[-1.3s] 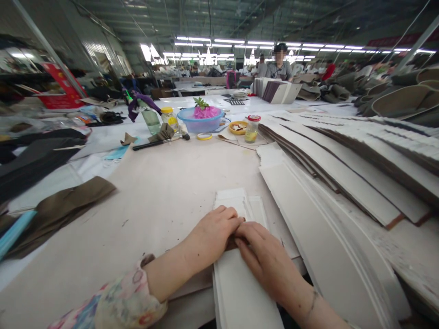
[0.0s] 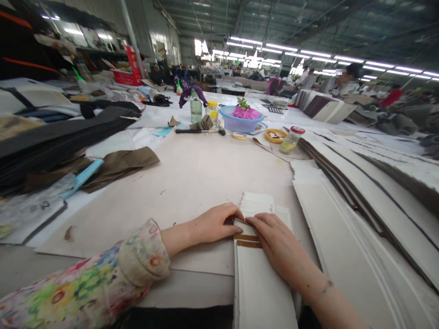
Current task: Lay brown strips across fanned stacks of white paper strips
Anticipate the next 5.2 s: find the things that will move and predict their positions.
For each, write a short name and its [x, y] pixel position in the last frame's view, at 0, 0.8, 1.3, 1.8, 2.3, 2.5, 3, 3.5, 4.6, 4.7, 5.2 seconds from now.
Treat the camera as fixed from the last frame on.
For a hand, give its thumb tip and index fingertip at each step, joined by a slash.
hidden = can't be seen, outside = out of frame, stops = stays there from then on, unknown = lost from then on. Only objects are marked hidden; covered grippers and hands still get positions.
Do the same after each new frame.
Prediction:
bundle of white strips with brown folded ends: [259, 281] [261, 281] [261, 278] [255, 281] [253, 283] [253, 284] [252, 292] [253, 292] stops
left hand: [240, 231]/[243, 222] [229, 234]/[241, 230] [243, 215]/[238, 220] [242, 222]/[234, 223] [257, 226]/[258, 224] [256, 227]/[256, 227] [262, 227]/[271, 224] [265, 238]/[271, 234] [246, 232]/[247, 226] [247, 232]/[246, 230] [239, 233]/[239, 225]
right hand: [259, 231]/[245, 221] [260, 237]/[243, 226] [268, 232]/[257, 220] [262, 234]/[254, 225] [262, 236]/[255, 237] [263, 238]/[261, 248] [266, 256]/[260, 250] [267, 254]/[261, 251] [255, 234]/[248, 225] [255, 234]/[248, 229] [255, 235]/[244, 226]

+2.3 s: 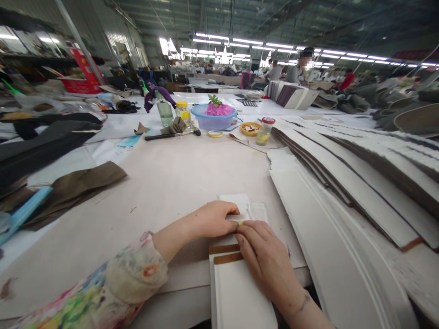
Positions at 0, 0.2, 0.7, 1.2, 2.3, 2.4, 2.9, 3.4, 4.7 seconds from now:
bundle of white strips with brown folded ends: [237, 288] [237, 289] [236, 298] [237, 298] [237, 293] [237, 294] [238, 293] [237, 290] [228, 287]
left hand: [237, 226]/[239, 223] [236, 228]/[237, 227] [242, 226]/[251, 221] [246, 236]/[251, 231] [226, 234]/[228, 228] [228, 235]/[227, 232] [220, 238]/[219, 229] [207, 243]/[218, 236] [237, 220]/[245, 215]
right hand: [241, 237]/[235, 238] [242, 238]/[242, 248] [247, 256]/[242, 250] [247, 254]/[242, 252] [236, 234]/[228, 226] [236, 234]/[228, 231] [237, 235]/[224, 229] [242, 240]/[224, 233] [235, 241]/[227, 241]

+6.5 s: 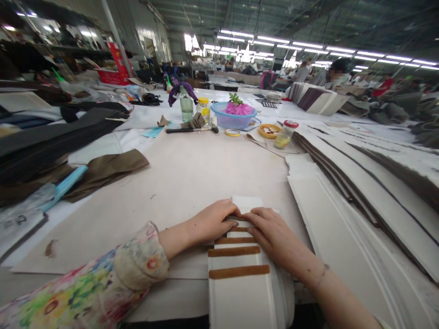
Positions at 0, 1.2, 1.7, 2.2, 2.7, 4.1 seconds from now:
bundle of white strips with brown folded ends: [241, 284] [241, 285] [240, 284] [236, 289] [242, 282] [252, 292]
left hand: [237, 224]/[240, 220] [230, 210]/[226, 220] [238, 218]/[231, 225] [228, 224]/[229, 241] [243, 317]/[248, 250] [245, 292]/[239, 240]
right hand: [251, 226]/[240, 218] [256, 230]/[246, 215] [255, 232]/[247, 214] [254, 232]/[248, 215] [257, 230]/[249, 213] [269, 215]/[253, 214]

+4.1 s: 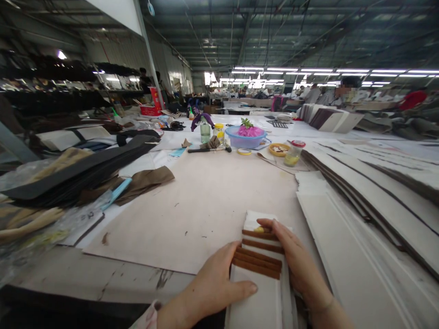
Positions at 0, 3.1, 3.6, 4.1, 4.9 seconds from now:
bundle of white strips with brown folded ends: [259, 291] hidden [189, 181] stops
fanned stack of white strips: [258, 220] [258, 220] [258, 220] [258, 220] [264, 283]

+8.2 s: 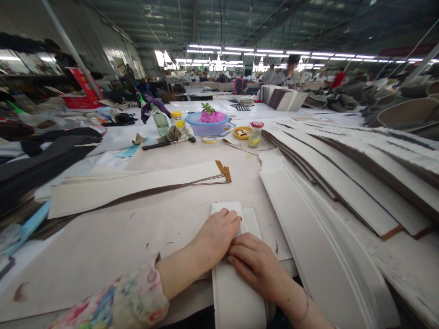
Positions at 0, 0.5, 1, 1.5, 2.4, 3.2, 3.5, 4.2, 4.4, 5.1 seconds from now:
fanned stack of white strips: [234, 276] [237, 274] [236, 275] [235, 275] [234, 271] [236, 276] [237, 273] [233, 270] [233, 266] [228, 275]
left hand: [235, 230]/[239, 227] [228, 228]/[227, 221] [224, 229]/[221, 228] [218, 234]/[215, 229] [209, 216]/[211, 216] [214, 215]/[210, 204] [233, 236]/[234, 217] [231, 248]/[234, 222] [228, 245]/[224, 211] [217, 237]/[217, 224]
right hand: [233, 259]/[224, 258] [239, 227]/[229, 212] [227, 229]/[222, 226] [225, 230]/[214, 224] [223, 238]/[215, 227] [231, 239]/[223, 235] [243, 233]/[240, 233] [240, 231]/[226, 222] [257, 224]/[249, 210] [231, 257]/[225, 253]

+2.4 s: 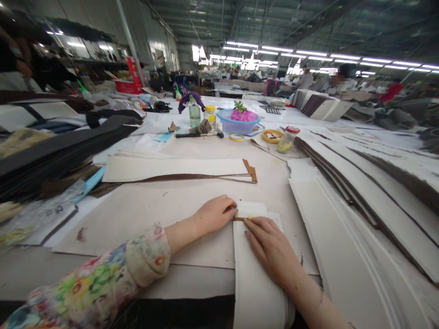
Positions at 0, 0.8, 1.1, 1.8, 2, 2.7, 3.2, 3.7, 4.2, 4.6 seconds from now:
left hand: [235, 211]/[236, 212] [242, 211]/[236, 200] [261, 235]/[260, 218] [259, 247]/[260, 223] [253, 243]/[250, 210] [243, 233]/[243, 221] [253, 224]/[252, 218] [255, 226]/[262, 224] [258, 229]/[259, 235] [254, 235]/[258, 238]
right hand: [249, 235]/[241, 223] [257, 238]/[250, 233] [270, 236]/[267, 235] [265, 233]/[252, 220] [285, 231]/[278, 215] [256, 256]/[249, 250] [255, 259]/[248, 253] [255, 259]/[248, 254] [255, 258]/[248, 255] [255, 245]/[251, 245]

